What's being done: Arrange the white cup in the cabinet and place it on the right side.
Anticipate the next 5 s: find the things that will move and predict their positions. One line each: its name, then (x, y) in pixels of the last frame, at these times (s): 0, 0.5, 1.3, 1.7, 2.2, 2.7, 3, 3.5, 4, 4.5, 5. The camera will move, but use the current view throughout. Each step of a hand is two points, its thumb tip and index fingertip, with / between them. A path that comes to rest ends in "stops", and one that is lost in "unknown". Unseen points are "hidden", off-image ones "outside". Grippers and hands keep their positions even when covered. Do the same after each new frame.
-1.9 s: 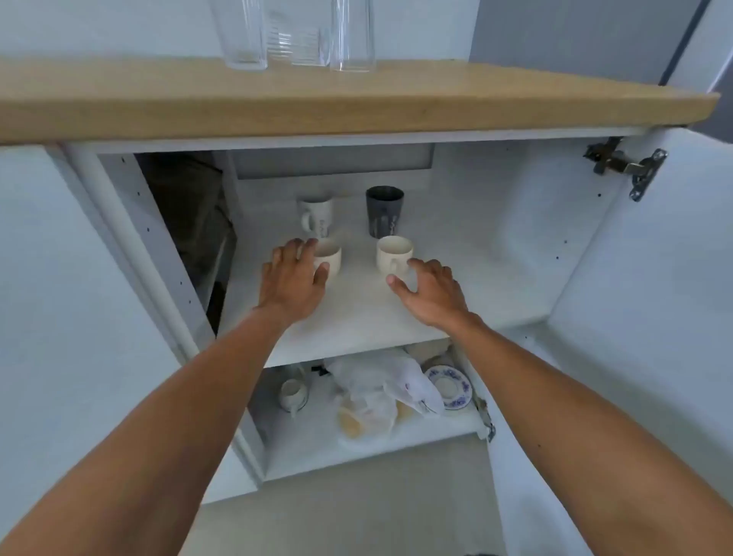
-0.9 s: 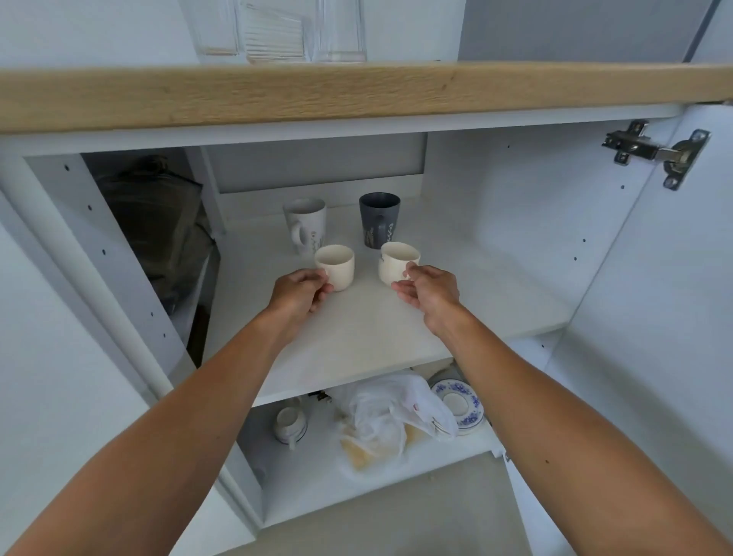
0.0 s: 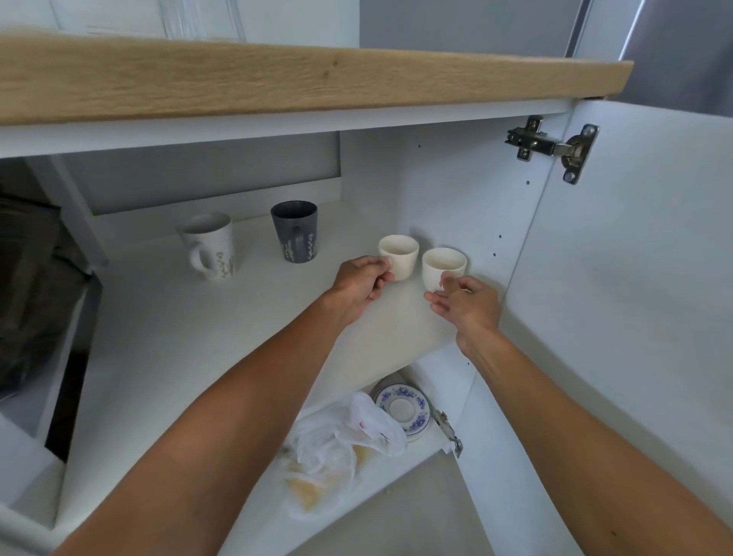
small cream cup: (399, 257) (409, 254) stops
white patterned mug: (208, 245) (208, 245) (208, 245) (208, 245) (208, 245) (209, 243) (229, 242) (289, 228) (333, 218) (356, 211) (361, 207)
dark grey mug: (295, 230) (295, 230) (295, 230) (295, 230) (295, 230) (295, 228) (322, 226) (383, 222) (390, 221) stops
left hand: (387, 266)/(390, 267) (397, 262)/(400, 263) (379, 260)/(373, 265) (299, 268)/(293, 268) (192, 258)/(177, 258) (196, 252)/(210, 261) (212, 246)/(224, 259) (272, 231)/(280, 245) (314, 220)/(321, 233) (337, 215)/(345, 226) (328, 216)/(329, 224)
right hand: (447, 275)/(442, 287) (443, 272)/(439, 285) (435, 277)/(452, 279) (364, 262)/(378, 264) (299, 249)/(307, 253) (296, 234)/(293, 252) (322, 234)/(314, 244) (370, 235)/(362, 233) (372, 242)/(372, 244) (356, 255)/(374, 243) (356, 261)/(382, 246)

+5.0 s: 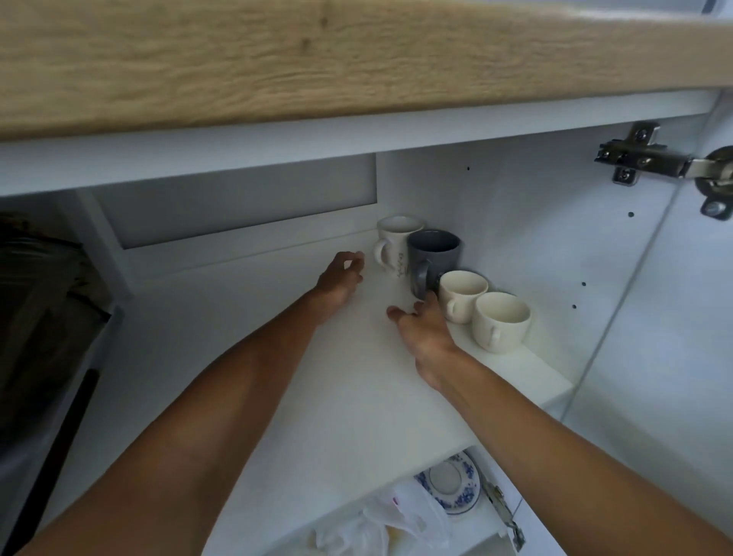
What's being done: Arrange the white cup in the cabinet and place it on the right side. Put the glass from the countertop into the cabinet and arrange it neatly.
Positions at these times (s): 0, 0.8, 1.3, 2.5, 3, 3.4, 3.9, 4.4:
clear ribbed glass: hidden outside outside outside outside (204, 7) outside outside
left hand: (360, 251)/(361, 259) (266, 441)/(239, 370) unknown
right hand: (391, 306)/(422, 285) (340, 504)/(374, 370) unknown

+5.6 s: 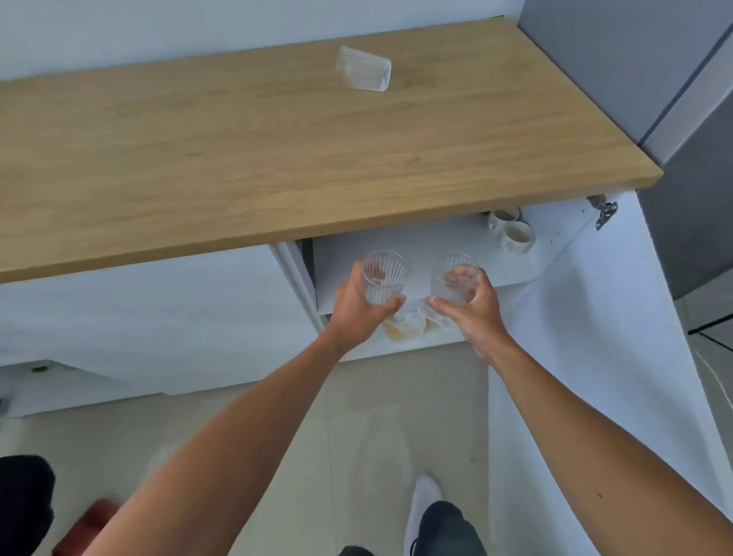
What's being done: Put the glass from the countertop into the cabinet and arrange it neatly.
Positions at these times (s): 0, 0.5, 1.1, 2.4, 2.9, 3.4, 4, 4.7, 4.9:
clear ribbed glass: (384, 277) (398, 247) (418, 226) (428, 210) (428, 219) stops
clear ribbed glass: (454, 281) (460, 249) (466, 220) (458, 208) (456, 218) stops
left hand: (405, 298)/(381, 270) (415, 256)/(396, 238) (431, 235)/(417, 217) (440, 221)/(423, 199) (424, 243)/(400, 209) (422, 289)/(390, 249) (436, 318)/(381, 242) (352, 156)/(320, 111) (333, 152)/(309, 117)
right hand: (428, 299)/(452, 274) (441, 258)/(460, 244) (447, 227)/(465, 214) (440, 224)/(457, 207) (442, 246)/(463, 217) (451, 296)/(484, 253) (496, 319)/(543, 237) (420, 129)/(450, 56) (396, 111)/(418, 49)

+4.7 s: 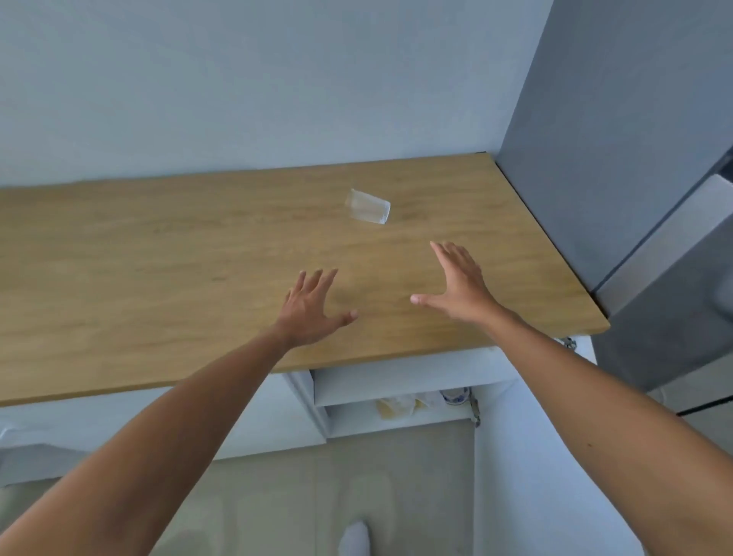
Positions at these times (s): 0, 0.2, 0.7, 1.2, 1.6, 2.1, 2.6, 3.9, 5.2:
clear ribbed glass: (368, 207) (368, 207) (368, 207) (362, 208) (390, 215) (426, 260) (443, 357) (420, 371) (395, 318)
left hand: (357, 313)/(332, 267) (341, 296)/(322, 259) (336, 272)/(321, 245) (335, 273)/(320, 245) (335, 273)/(320, 248) (343, 320)/(329, 293) (358, 422)/(341, 379) (376, 386)/(366, 359) (368, 376)/(359, 348)
right hand: (413, 296)/(438, 238) (394, 268)/(413, 218) (363, 230)/(376, 188) (364, 225)/(369, 197) (379, 233)/(394, 207) (410, 284)/(430, 258) (423, 380)/(449, 349) (406, 376)/(423, 362) (383, 320)/(399, 309)

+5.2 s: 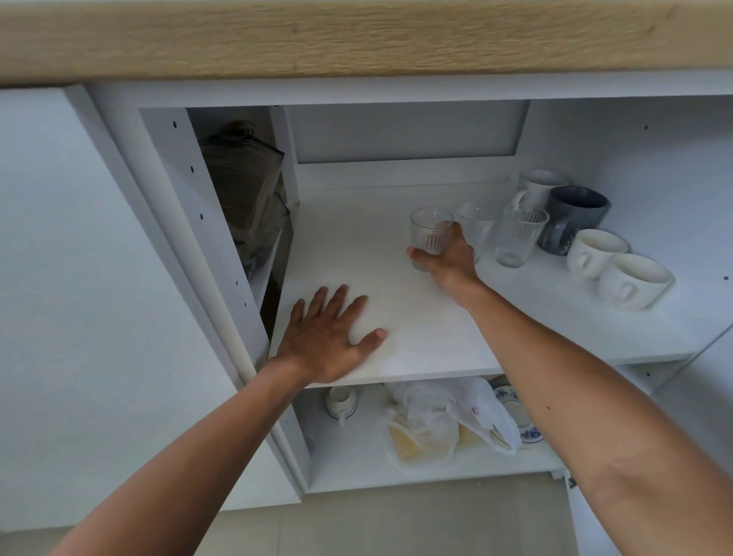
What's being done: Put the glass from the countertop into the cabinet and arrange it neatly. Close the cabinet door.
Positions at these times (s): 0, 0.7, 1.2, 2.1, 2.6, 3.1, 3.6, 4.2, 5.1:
white cabinet door: (699, 413) (699, 413) (699, 413) (699, 413) (699, 413) (699, 413) (699, 413) outside (604, 423)
left hand: (380, 332)/(364, 291) (380, 331)/(364, 291) (384, 333)/(367, 292) (426, 359)/(393, 287) unknown
right hand: (408, 248)/(436, 234) (403, 251)/(433, 235) (432, 288)/(464, 253) (551, 355)/(592, 275) unknown

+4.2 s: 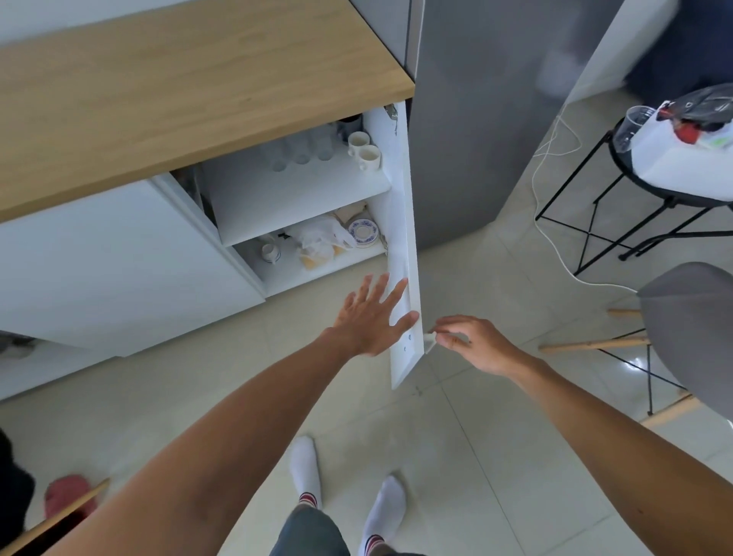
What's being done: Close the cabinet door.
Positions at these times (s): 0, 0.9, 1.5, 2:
white cabinet door: (400, 246) (329, 215) (311, 196) (306, 193)
left hand: (415, 314)/(403, 278) (197, 267)/(196, 248) (159, 230)/(159, 214) (146, 210)/(152, 192)
right hand: (438, 337)/(432, 338) (235, 281)/(239, 293) (178, 211)/(185, 226) (171, 187)/(180, 202)

